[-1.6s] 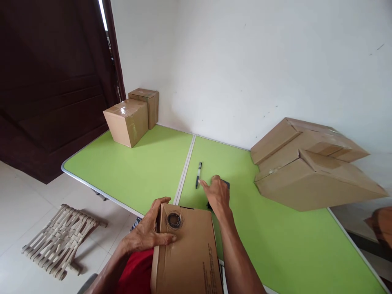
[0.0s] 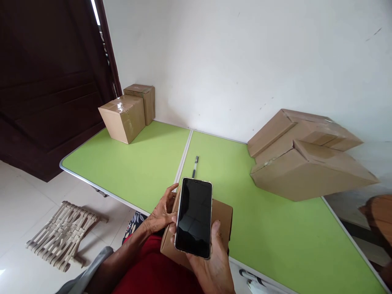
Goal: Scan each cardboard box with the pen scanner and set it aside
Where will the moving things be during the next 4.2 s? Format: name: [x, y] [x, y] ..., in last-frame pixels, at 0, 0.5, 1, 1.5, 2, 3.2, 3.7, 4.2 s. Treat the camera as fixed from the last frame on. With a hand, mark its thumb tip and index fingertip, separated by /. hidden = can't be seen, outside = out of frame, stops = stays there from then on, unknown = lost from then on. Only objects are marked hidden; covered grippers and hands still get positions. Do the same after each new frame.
black smartphone: [194, 217] [193, 219] [240, 179] [228, 182] [219, 185] stops
cardboard box with white label: [217, 229] [213, 221] [197, 234] [198, 234] [198, 236] hidden [263, 252] [349, 258]
left hand: [182, 218]/[179, 183] [181, 217]/[178, 184] [184, 215]/[178, 185] [184, 214]/[179, 185] [184, 212]/[179, 185] [201, 231]/[180, 177] [206, 234]/[211, 194] [278, 251]/[270, 219]
right hand: [215, 217]/[189, 212] [213, 218]/[185, 215] [249, 175]/[236, 177] unknown

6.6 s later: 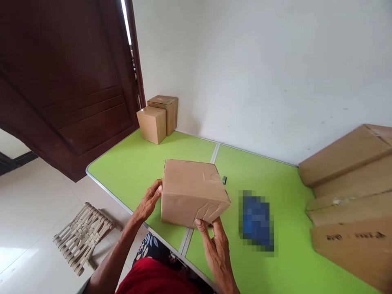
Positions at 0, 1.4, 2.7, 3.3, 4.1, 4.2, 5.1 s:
black and clear pen: [224, 180] [224, 180] [224, 180] [224, 180] [224, 180] [222, 191] outside
plain taped cardboard box: [193, 194] outside outside outside outside outside outside
left hand: [163, 186]/[172, 180] [184, 216]/[183, 195] [203, 233]/[203, 230] [213, 247]/[201, 241] [200, 239]/[200, 244] [200, 239]/[201, 240] [198, 262]/[210, 235]

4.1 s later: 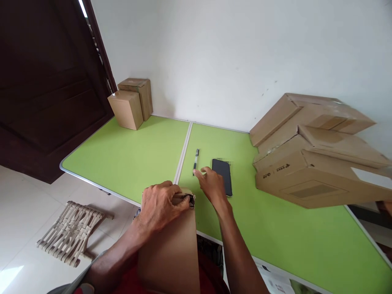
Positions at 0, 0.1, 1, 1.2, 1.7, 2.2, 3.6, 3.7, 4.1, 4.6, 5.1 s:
black smartphone: [222, 176] [222, 176] [222, 176] [222, 176] [222, 176] [222, 176] [233, 197] [231, 203] [195, 215] [205, 211] [222, 184]
black and clear pen: [195, 162] [196, 161] [234, 215] [231, 214] [252, 191] [193, 169] [193, 176] stops
plain taped cardboard box: [170, 247] [170, 245] [169, 244] [169, 244] [169, 245] [168, 243] [170, 242] [170, 240] [161, 250] [167, 245] [169, 240]
left hand: [180, 197]/[181, 201] [180, 197]/[181, 198] [180, 213]/[188, 191] [180, 213]/[188, 192] [181, 212]/[188, 192] [179, 192]/[186, 191] [178, 195]/[182, 191] [179, 197]/[183, 191] [170, 196]/[174, 199] [177, 198]/[180, 195] [177, 199]/[182, 191]
right hand: [197, 171]/[198, 176] [192, 167]/[196, 167] [200, 201]/[197, 200] [198, 201]/[195, 199] [218, 185]/[215, 190] [190, 177]/[194, 177] [229, 208]/[220, 197] [229, 217]/[218, 205] [222, 218]/[180, 213] [232, 214]/[190, 212] [233, 182]/[222, 189]

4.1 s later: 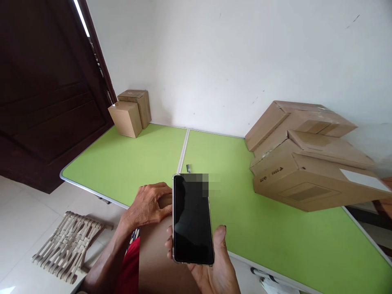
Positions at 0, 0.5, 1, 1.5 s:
black smartphone: [192, 219] [202, 215] [219, 189] [217, 192]
plain taped cardboard box: [160, 257] [166, 252] [168, 247] [167, 246]
left hand: [168, 202]/[173, 205] [175, 204]/[178, 200] [175, 204]/[180, 196] [168, 191]/[170, 184]
right hand: [219, 222]/[178, 218] [228, 217]/[188, 217] [229, 186]/[220, 194] [226, 195]/[223, 201]

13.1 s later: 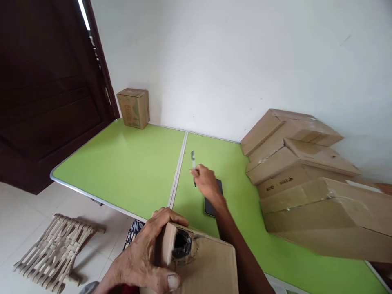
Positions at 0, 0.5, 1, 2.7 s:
black smartphone: [212, 201] [212, 201] [218, 195] [326, 277]
left hand: [181, 293]/[187, 227] outside/[184, 226] [173, 288]/[182, 223] [168, 270]/[177, 219]
right hand: [193, 170]/[194, 175] [197, 181]/[205, 178] [204, 198]/[212, 199] [292, 235]/[247, 214]

